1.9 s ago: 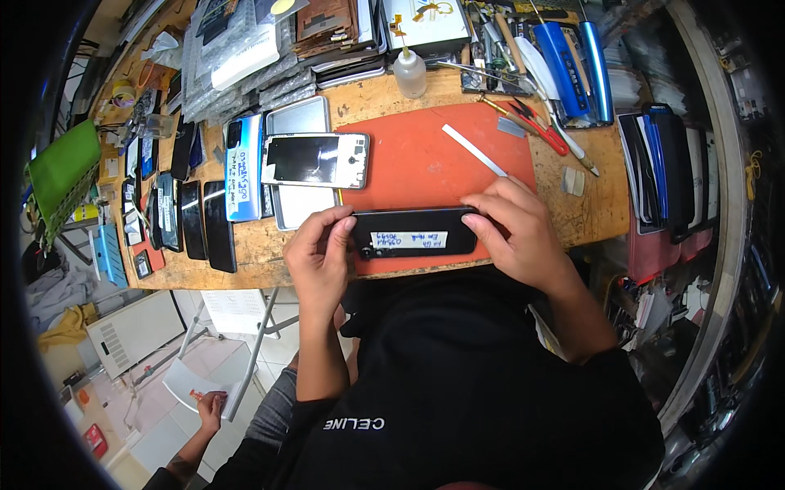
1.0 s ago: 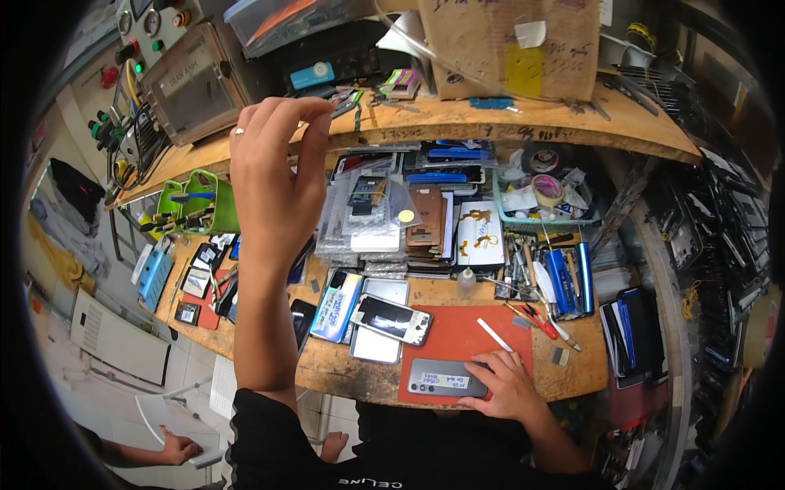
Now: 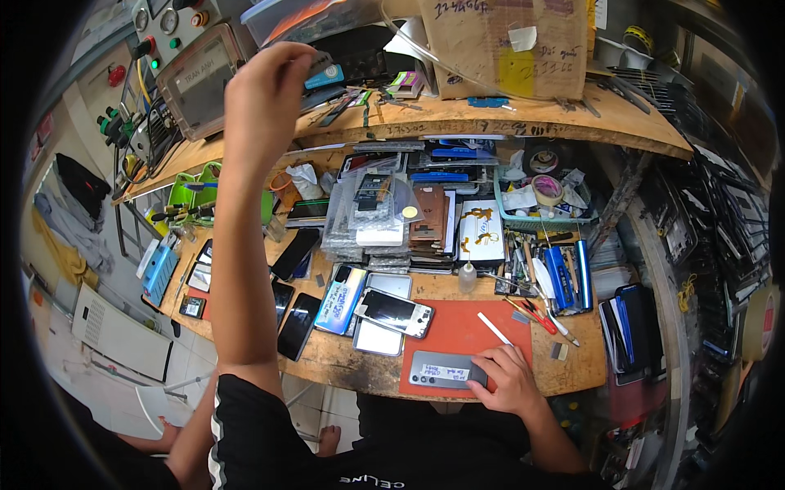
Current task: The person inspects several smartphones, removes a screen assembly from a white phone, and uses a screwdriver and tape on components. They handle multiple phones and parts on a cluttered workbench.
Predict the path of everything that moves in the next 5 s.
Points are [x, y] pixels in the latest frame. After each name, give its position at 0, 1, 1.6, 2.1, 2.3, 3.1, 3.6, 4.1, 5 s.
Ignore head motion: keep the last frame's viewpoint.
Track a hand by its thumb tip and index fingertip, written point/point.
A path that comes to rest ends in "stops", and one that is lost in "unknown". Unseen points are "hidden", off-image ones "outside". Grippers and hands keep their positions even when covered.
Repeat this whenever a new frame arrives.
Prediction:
razor blade: [318, 64] [469, 354] [467, 357] [464, 363] [462, 362] [461, 352] [465, 342] [466, 350] [500, 334]
left hand: [309, 63]/[311, 54] [454, 360]/[456, 357] [452, 371]/[456, 359] [447, 377]/[452, 364] [447, 375]/[451, 362] [451, 373]/[450, 346] [448, 387]/[455, 332] [444, 369]/[449, 355] [447, 382]/[453, 376]
right hand: [473, 380]/[478, 361] [482, 361]/[482, 354] [482, 368]/[479, 361] [480, 372]/[479, 364] [479, 370]/[479, 363] [476, 359]/[478, 354] [472, 347]/[476, 344] [474, 354]/[478, 350] [507, 333]/[511, 327]

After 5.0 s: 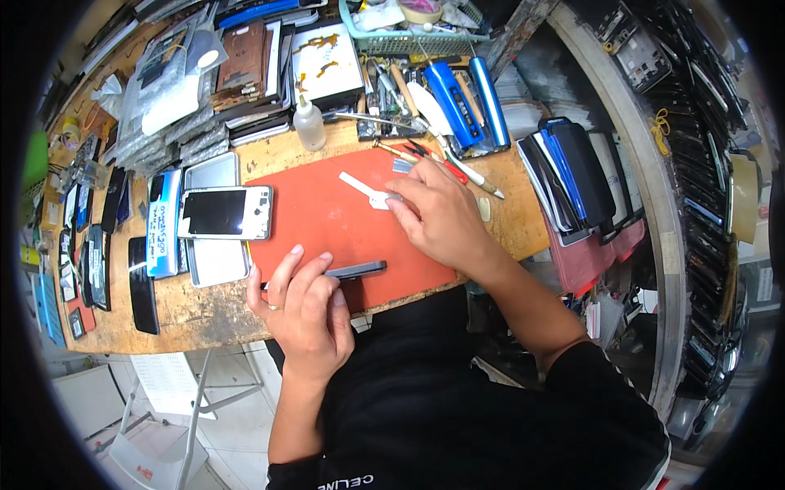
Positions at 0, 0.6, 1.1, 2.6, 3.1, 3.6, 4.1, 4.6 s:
grey smartphone with handwritten label: [334, 273] [338, 280] [339, 290] [332, 267] [329, 266] [334, 265] [336, 272] [340, 230]
dark plastic pry pick: hidden hidden hidden hidden hidden [378, 250] [388, 270] hidden
left hand: [331, 294]/[333, 284] [349, 296]/[349, 289] [357, 300]/[350, 302] [350, 271]/[341, 268] [355, 261]/[344, 259] [352, 262]/[341, 260] [349, 277]/[341, 269] [303, 226]/[304, 212]
right hand: [395, 197]/[397, 187] [425, 14]/[424, 13] [389, 93]/[388, 84] [414, 122]/[417, 111] [416, 125]/[414, 118] [394, 247]/[389, 242] [396, 272]/[399, 268] [394, 226]/[399, 217]

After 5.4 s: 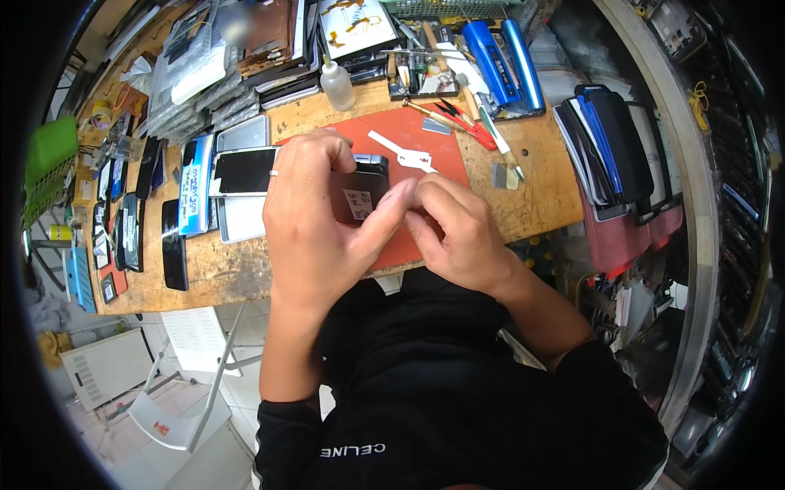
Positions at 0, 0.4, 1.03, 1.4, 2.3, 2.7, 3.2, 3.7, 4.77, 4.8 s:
grey smartphone with handwritten label: [356, 190] [341, 189] [333, 203] [323, 213] [316, 221] [321, 218] [327, 209] stops
dark plastic pry pick: hidden [387, 220] [384, 205] [374, 207] [358, 206] [351, 206] [378, 199] [375, 199] [387, 176] [387, 175]
translucent squeeze bottle: [336, 86] [336, 86] [336, 86] [336, 86] [336, 86] [336, 86] [336, 86] [336, 86] [348, 78] [360, 79]
left hand: [385, 178]/[348, 163] [365, 171]/[324, 160] [280, 163]/[273, 179] [264, 192]/[264, 209] [278, 213]/[273, 212] [283, 205]/[278, 202] [286, 199]/[282, 202] [286, 198]/[283, 201] [293, 200]/[283, 207] [294, 199]/[284, 207]
right hand: [403, 213]/[408, 205] [401, 224]/[402, 216] [398, 207]/[399, 199] [391, 206]/[386, 202] [368, 215]/[370, 208] [365, 203]/[366, 196] [390, 192]/[385, 190] [391, 196]/[388, 191] [334, 100]/[349, 62] [346, 104]/[359, 67]

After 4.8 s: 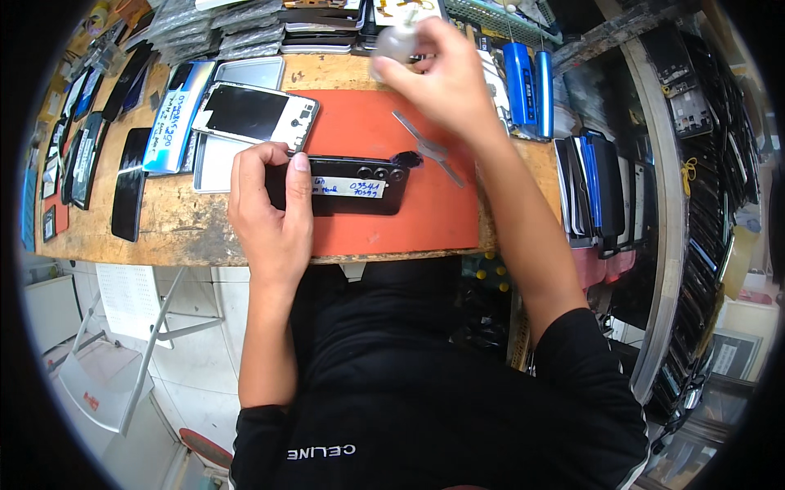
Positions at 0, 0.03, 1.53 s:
dark plastic pry pick: [407, 159] [408, 157] [417, 187]
translucent squeeze bottle: [395, 49] [413, 54] [369, 51]
left hand: [296, 157]/[281, 163] [298, 157]/[281, 163] [291, 174]/[281, 191]
right hand: [370, 66]/[394, 34] [388, 73]/[408, 42] [418, 107]/[423, 85]

